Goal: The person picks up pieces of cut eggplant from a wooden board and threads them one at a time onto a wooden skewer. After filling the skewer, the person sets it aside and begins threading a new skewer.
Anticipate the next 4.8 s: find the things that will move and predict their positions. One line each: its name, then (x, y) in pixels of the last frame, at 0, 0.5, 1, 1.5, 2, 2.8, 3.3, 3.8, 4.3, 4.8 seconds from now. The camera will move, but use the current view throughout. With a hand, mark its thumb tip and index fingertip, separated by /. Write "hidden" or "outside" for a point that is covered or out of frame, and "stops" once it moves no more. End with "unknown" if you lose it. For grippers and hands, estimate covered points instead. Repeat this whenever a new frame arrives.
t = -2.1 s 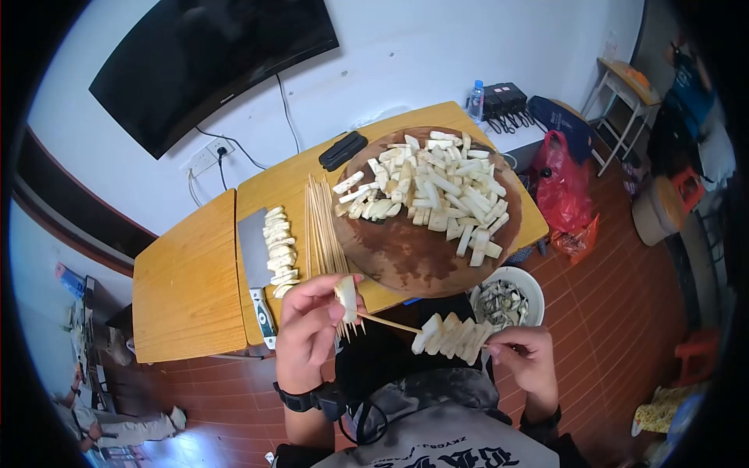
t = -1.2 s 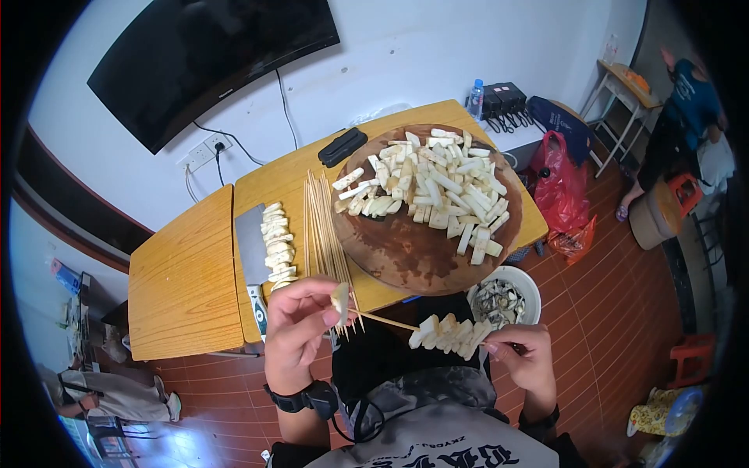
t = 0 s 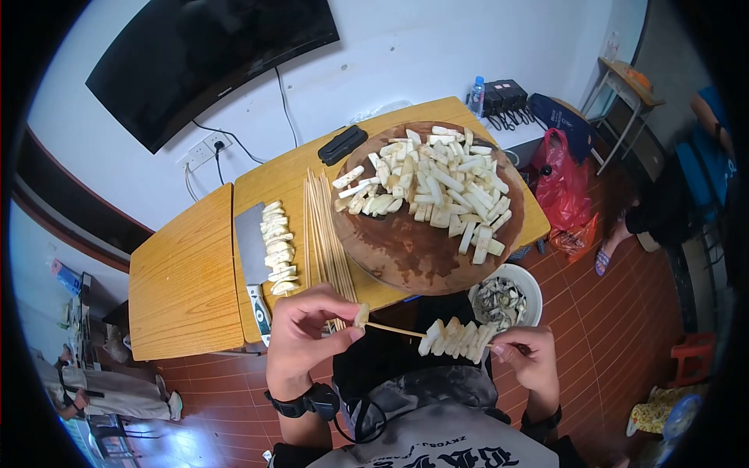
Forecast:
wooden skewer with eggplant pieces: (433, 337) (433, 339) (433, 343) (431, 342) (433, 343) (433, 347) (433, 344) (468, 309) (471, 304) (459, 303)
wide eggplant wedge: (362, 316) (366, 323) (383, 330) (409, 332) (414, 334) (424, 343) (427, 340) (464, 306) (469, 302) (458, 302)
pale eggplant slice: hidden hidden hidden hidden hidden hidden hidden hidden (436, 218) (375, 255)
left hand: (356, 335)/(359, 310) (360, 342)/(365, 318) (380, 354)/(380, 326) (403, 350)/(407, 327) (407, 357)/(409, 330) (417, 362)/(422, 339) (419, 361)/(425, 336) (428, 220)/(423, 201) (446, 227)/(426, 218) (379, 265)/(372, 257)
right hand: (497, 345)/(494, 347) (498, 345)/(495, 347) (499, 345)/(495, 347) (496, 347)/(491, 347) (500, 347)/(495, 348) (493, 351)/(489, 350) (495, 348)/(491, 348) (516, 336)/(512, 335) (520, 331)/(516, 334) (510, 332)/(506, 334)

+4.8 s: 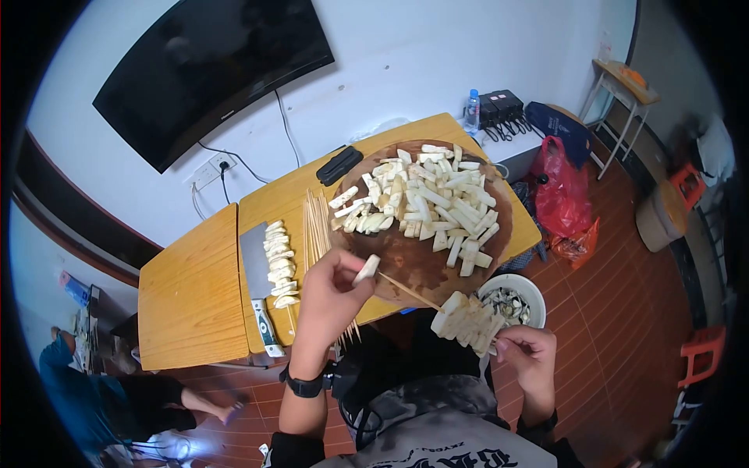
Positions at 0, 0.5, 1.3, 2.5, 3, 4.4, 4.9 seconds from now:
wooden skewer with eggplant pieces: (448, 314) (434, 311) (426, 333) (424, 343) (426, 347) (418, 351) (440, 313)
wide eggplant wedge: (447, 312) (434, 309) (422, 331) (417, 342) (420, 346) hidden hidden
pale eggplant slice: (366, 270) (375, 322) (338, 316) (340, 328) (351, 337) (398, 350) (430, 308)
left hand: (370, 280)/(364, 272) (384, 338)/(375, 308) (335, 324)/(337, 306) (342, 338)/(338, 320) (352, 349)/(350, 331) (395, 364)/(394, 344) (373, 360)/(370, 343)
right hand: (498, 341)/(495, 342) (483, 341)/(478, 342) (483, 347)/(480, 346) (482, 350)/(480, 350) (487, 350)/(483, 350) (477, 355)/(474, 354) (491, 340)/(488, 340)

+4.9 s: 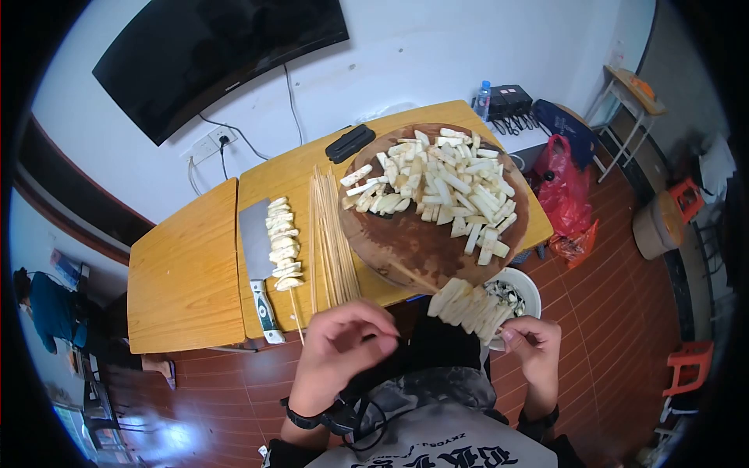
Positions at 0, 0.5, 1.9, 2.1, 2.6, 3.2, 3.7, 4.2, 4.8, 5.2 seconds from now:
wooden skewer with eggplant pieces: (454, 302) (465, 287) (466, 287) (467, 287) (473, 284) (479, 285) (463, 285) stops
pale eggplant slice: (444, 296) (462, 284) (462, 285) (463, 286) (468, 283) (472, 281) (457, 281) stops
left hand: (393, 350)/(392, 333) outside outside outside (389, 410)/(423, 397) (368, 197)/(362, 190) (357, 245)/(360, 227) (360, 188)/(360, 181) (387, 208)/(384, 198) (381, 220)/(384, 200)
right hand: (504, 332)/(502, 332) (510, 327)/(507, 329) (511, 329)/(507, 329) (512, 329)/(508, 329) (516, 329)/(514, 327) (524, 328)/(522, 330) (512, 329)/(509, 328) (511, 329)/(509, 328) (516, 327)/(514, 327) (517, 329)/(515, 329)

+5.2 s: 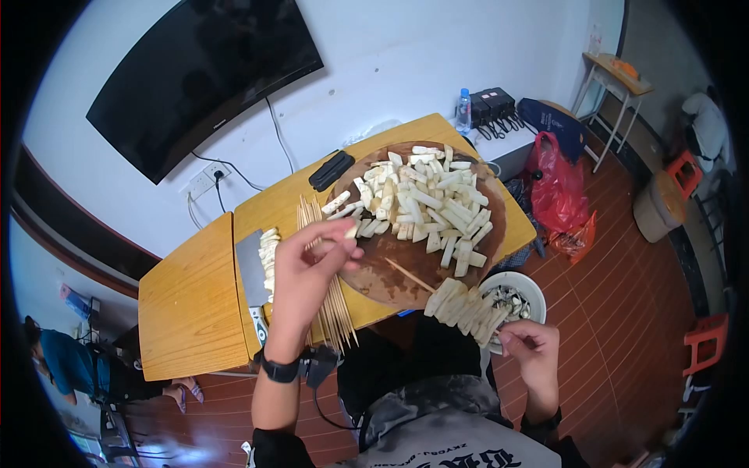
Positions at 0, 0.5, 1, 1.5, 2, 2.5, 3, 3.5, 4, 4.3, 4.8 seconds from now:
wooden skewer with eggplant pieces: (447, 300) (414, 337) (411, 344) (412, 344) (412, 347) (416, 354) (419, 359) (419, 361) (407, 361) (408, 359) (422, 344)
pale eggplant slice: (439, 296) (401, 335) (398, 343) (399, 343) (400, 347) (403, 353) (405, 359) (405, 361) hidden hidden hidden
small eggplant wedge: (352, 230) (317, 314) (321, 322) (325, 322) (329, 328) (338, 343) (345, 350) (355, 354) (382, 358) (383, 354) (403, 339)
left hand: (350, 245)/(352, 226) (315, 329)/(310, 309) (325, 339)/(317, 314) (318, 332)/(318, 312) (326, 341)/(325, 321) (333, 355)/(332, 339) (343, 365)/(339, 346) (352, 369)/(348, 350) (375, 372)/(378, 354) (381, 371)/(379, 350) (360, 340)/(367, 302)
right hand: (501, 336)/(499, 335) (476, 349)/(472, 348) (475, 353)/(471, 352) (476, 352)/(472, 351) (478, 351)/(473, 352) (483, 352)/(478, 353) (484, 356)/(479, 355) (484, 357)/(478, 355) (475, 362)/(470, 358) (476, 359)/(472, 356) (488, 351)/(486, 350)

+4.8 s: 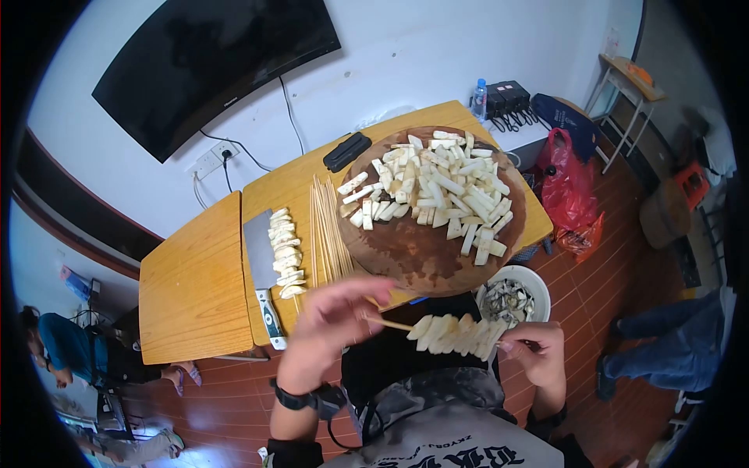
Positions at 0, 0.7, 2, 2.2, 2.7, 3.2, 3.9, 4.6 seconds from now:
wooden skewer with eggplant pieces: (438, 333) (478, 301) (420, 330) (421, 332) (420, 337) (420, 338) (420, 343) (425, 348)
small eggplant wedge: (419, 328) (465, 292) (402, 323) (402, 326) (401, 332) (401, 333) (400, 338) (406, 344)
thin eggplant sliver: hidden (396, 217) (325, 309) (329, 312) (333, 321) (333, 322) (334, 327) (350, 339)
left hand: (380, 328)/(389, 287) (395, 220)/(393, 210) (325, 316)/(318, 296) (326, 321)/(323, 301) (333, 327)/(332, 310) (334, 330)/(333, 314) (335, 336)/(334, 322) (350, 349)/(350, 335)
right hand: (505, 343)/(502, 342) (532, 334)/(528, 333) (486, 342)/(482, 340) (487, 342)/(484, 341) (488, 345)/(486, 344) (489, 346)/(487, 345) (489, 348)/(485, 347) (498, 347)/(493, 347)

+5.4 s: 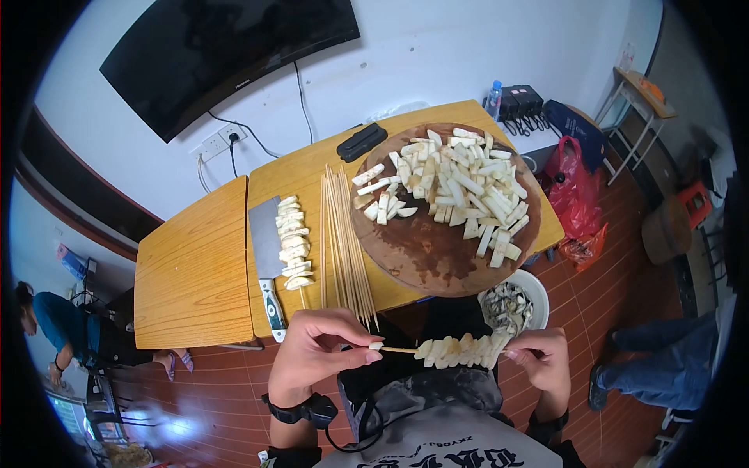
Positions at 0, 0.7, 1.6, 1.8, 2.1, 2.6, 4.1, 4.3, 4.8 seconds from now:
wooden skewer with eggplant pieces: (440, 352) (441, 356) (435, 347) (435, 347) (436, 345) (455, 316) (503, 281) (492, 284) (449, 310)
thin eggplant sliver: (376, 345) (381, 352) (409, 345) (408, 344) (408, 343) (433, 312) (487, 270) (476, 273) (429, 304)
white eggplant stick: hidden hidden hidden hidden hidden hidden (443, 182) (424, 236) (340, 290)
left hand: (372, 359)/(374, 344) (383, 365)/(379, 349) (407, 356)/(412, 336) (404, 355)/(404, 339) (405, 353)/(404, 333) (384, 262)/(385, 250) (447, 191)/(443, 184) (412, 227)/(412, 229) (328, 285)/(332, 256)
right hand: (511, 352)/(508, 351) (512, 354)/(508, 350) (502, 352)/(498, 349) (502, 351)/(498, 349) (504, 351)/(498, 349) (513, 338)/(510, 339) (542, 330)/(539, 326) (537, 330)/(534, 328) (508, 341)/(505, 339)

